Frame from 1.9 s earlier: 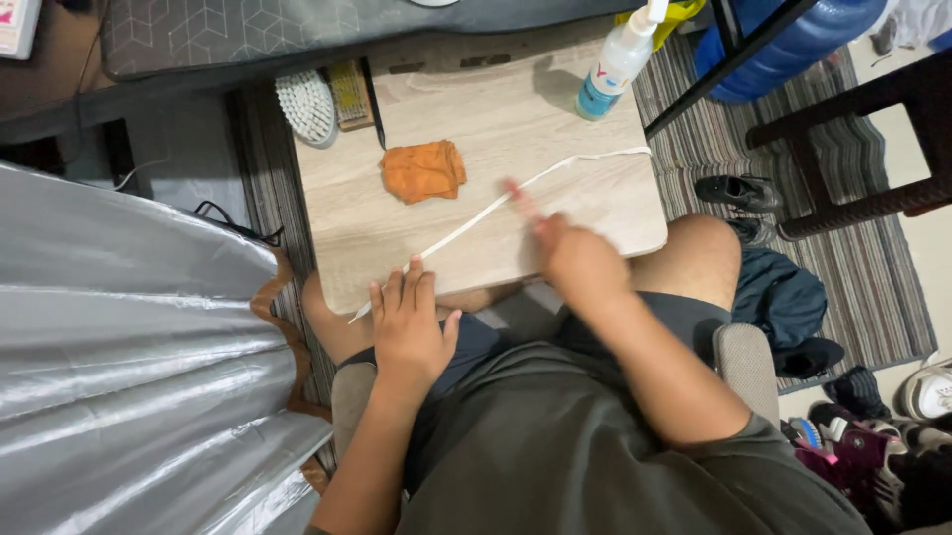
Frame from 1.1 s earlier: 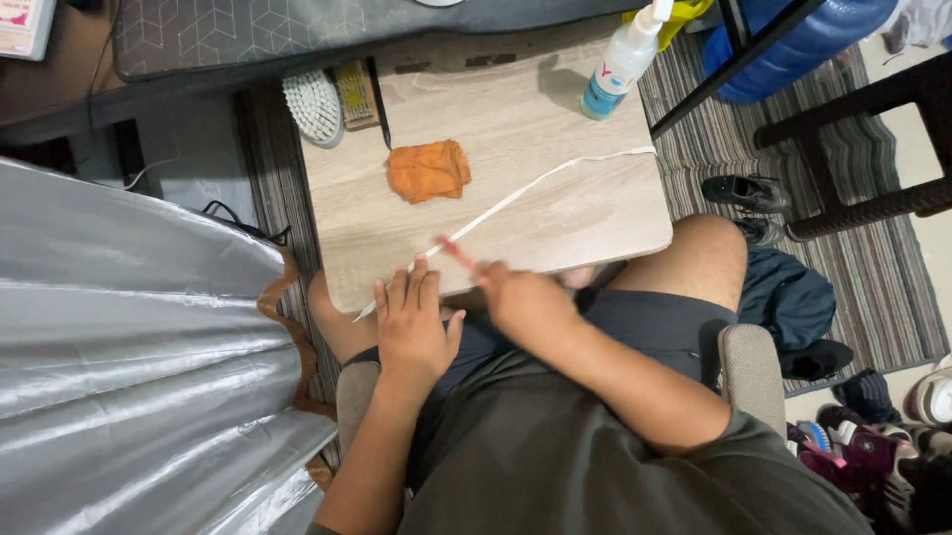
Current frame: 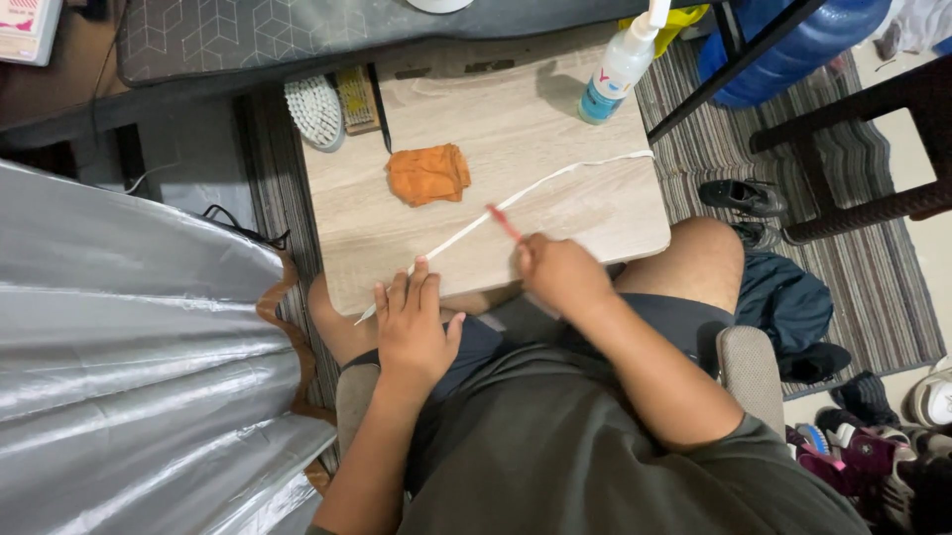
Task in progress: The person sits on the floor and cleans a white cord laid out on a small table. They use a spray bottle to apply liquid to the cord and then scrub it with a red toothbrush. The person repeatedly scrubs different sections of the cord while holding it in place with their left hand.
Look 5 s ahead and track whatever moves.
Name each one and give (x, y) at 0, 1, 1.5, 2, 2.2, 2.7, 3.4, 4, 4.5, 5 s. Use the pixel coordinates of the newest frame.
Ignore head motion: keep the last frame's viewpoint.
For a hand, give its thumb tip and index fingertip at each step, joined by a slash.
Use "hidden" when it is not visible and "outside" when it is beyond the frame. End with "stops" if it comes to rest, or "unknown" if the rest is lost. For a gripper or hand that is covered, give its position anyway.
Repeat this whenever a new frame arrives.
red toothbrush: (509, 227) (492, 234) (470, 255) (547, 198) (465, 259) (553, 192) (570, 176) (589, 175) (519, 215) (489, 234)
right hand: (521, 252)/(535, 258) (511, 258)/(521, 261) (492, 279)/(507, 283) (563, 223)/(573, 230) (488, 279)/(497, 284) (566, 217)/(580, 224) (582, 203)/(598, 212) (598, 198)/(615, 210) (537, 238)/(554, 244) (509, 258)/(526, 268)

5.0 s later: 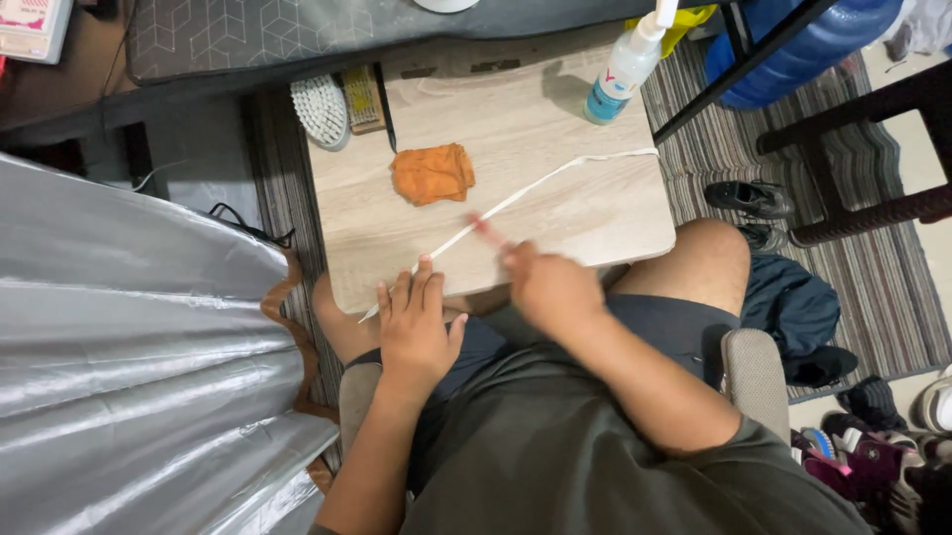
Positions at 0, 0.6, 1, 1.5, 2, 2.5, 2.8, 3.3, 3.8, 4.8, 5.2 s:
red toothbrush: (492, 235) (557, 196) (475, 253) (459, 273) (557, 197) (518, 220) (568, 187) (557, 190) (509, 226) (528, 229) (559, 217)
left hand: (462, 320)/(439, 279) (463, 320)/(439, 276) (462, 321)/(439, 276) (461, 319)/(439, 276) (461, 323)/(439, 276) (461, 322)/(440, 277) (461, 322)/(440, 278) (459, 322)/(439, 279) (458, 320)/(436, 277) (479, 293)/(444, 253) (519, 289)/(488, 240)
right hand: (511, 259)/(529, 269) (570, 226)/(587, 235) (496, 277)/(513, 282) (479, 287)/(496, 297) (571, 221)/(586, 234) (538, 245)/(555, 254) (586, 215)/(601, 224) (572, 215)/(590, 226) (531, 249)/(548, 259) (544, 257)/(563, 266) (573, 249)/(589, 255)

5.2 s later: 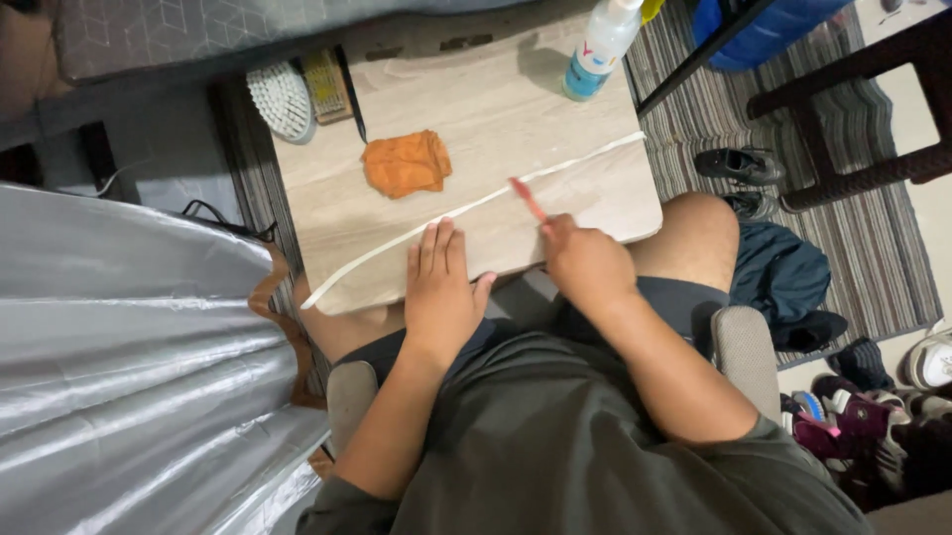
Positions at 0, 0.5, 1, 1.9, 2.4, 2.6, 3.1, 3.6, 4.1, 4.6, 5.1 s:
red toothbrush: (531, 204) (481, 225) (479, 232) (552, 177) (536, 190) (520, 190) (559, 177) (537, 183) (502, 205) (471, 224) (518, 189)
right hand: (547, 236)/(564, 241) (501, 246)/(520, 252) (498, 254)/(518, 260) (564, 209)/(582, 214) (549, 229)/(572, 227) (535, 227)/(553, 228) (569, 206)/(590, 214) (551, 209)/(570, 221) (520, 228)/(541, 239) (493, 244)/(513, 251) (535, 216)/(550, 228)

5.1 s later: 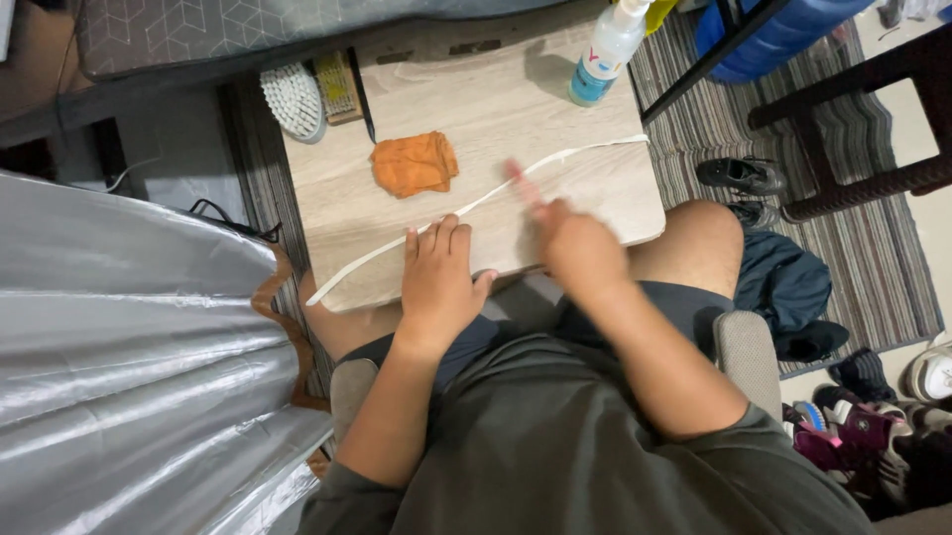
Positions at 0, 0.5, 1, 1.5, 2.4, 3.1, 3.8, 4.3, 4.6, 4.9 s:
red toothbrush: (527, 189) (571, 171) (540, 190) (494, 221) (479, 231) (487, 221) (494, 213) (477, 225) (538, 183) (482, 226)
right hand: (544, 216)/(557, 228) (580, 195)/(598, 207) (553, 212)/(569, 224) (518, 247)/(530, 245) (512, 273)/(501, 253) (525, 268)/(511, 240) (525, 267)/(519, 238) (509, 270)/(508, 258) (560, 224)/(558, 212) (515, 267)/(513, 259)

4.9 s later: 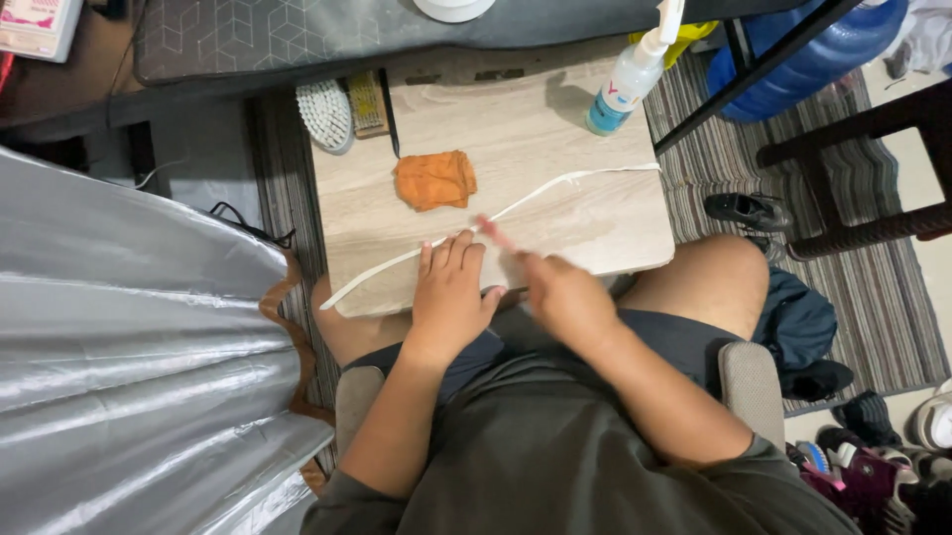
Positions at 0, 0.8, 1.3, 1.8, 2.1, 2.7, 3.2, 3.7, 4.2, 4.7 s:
red toothbrush: (500, 238) (506, 229) (502, 232) (556, 198) (512, 225) (493, 240) (520, 214) (578, 189) (548, 208) (497, 247)
left hand: (501, 295)/(480, 250) (499, 295)/(478, 251) (499, 294)/(479, 251) (500, 294)/(480, 249) (499, 294)/(480, 249) (498, 295)/(477, 245) (499, 293)/(477, 244) (501, 297)/(477, 241) (496, 290)/(460, 223) (496, 291)/(458, 222)
right hand: (530, 280)/(528, 273) (536, 273)/(536, 267) (534, 271)/(533, 260) (577, 244)/(574, 226) (543, 270)/(540, 258) (527, 278)/(525, 271) (550, 265)/(540, 239) (597, 238)/(595, 215) (573, 252)/(570, 240) (530, 288)/(529, 280)

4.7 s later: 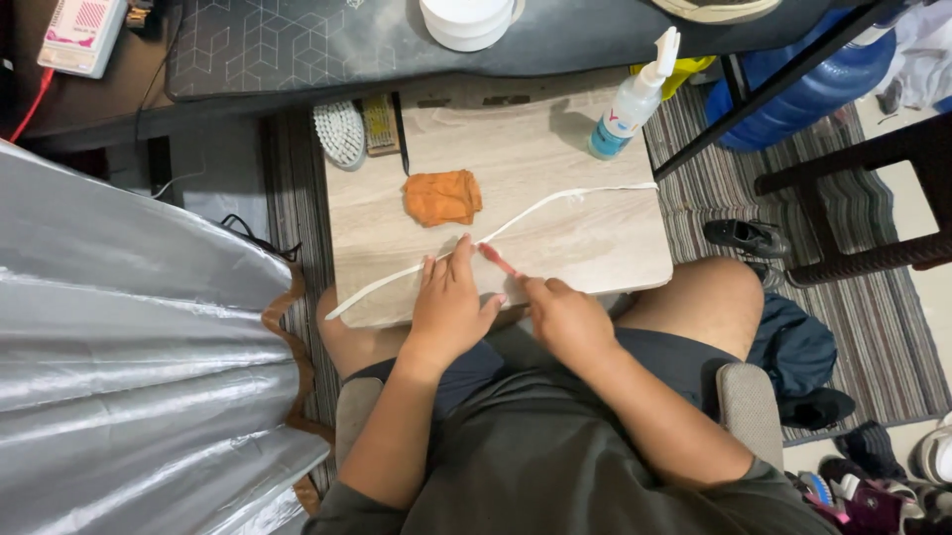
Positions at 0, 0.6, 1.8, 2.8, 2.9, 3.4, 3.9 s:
red toothbrush: (501, 263) (496, 269) (505, 253) (559, 213) (566, 210) (553, 214) (509, 244)
right hand: (533, 303)/(532, 296) (531, 304)/(520, 289) (538, 294)/(537, 290) (579, 257)/(578, 241) (586, 253)/(583, 235) (573, 257)/(577, 251) (534, 296)/(539, 283)

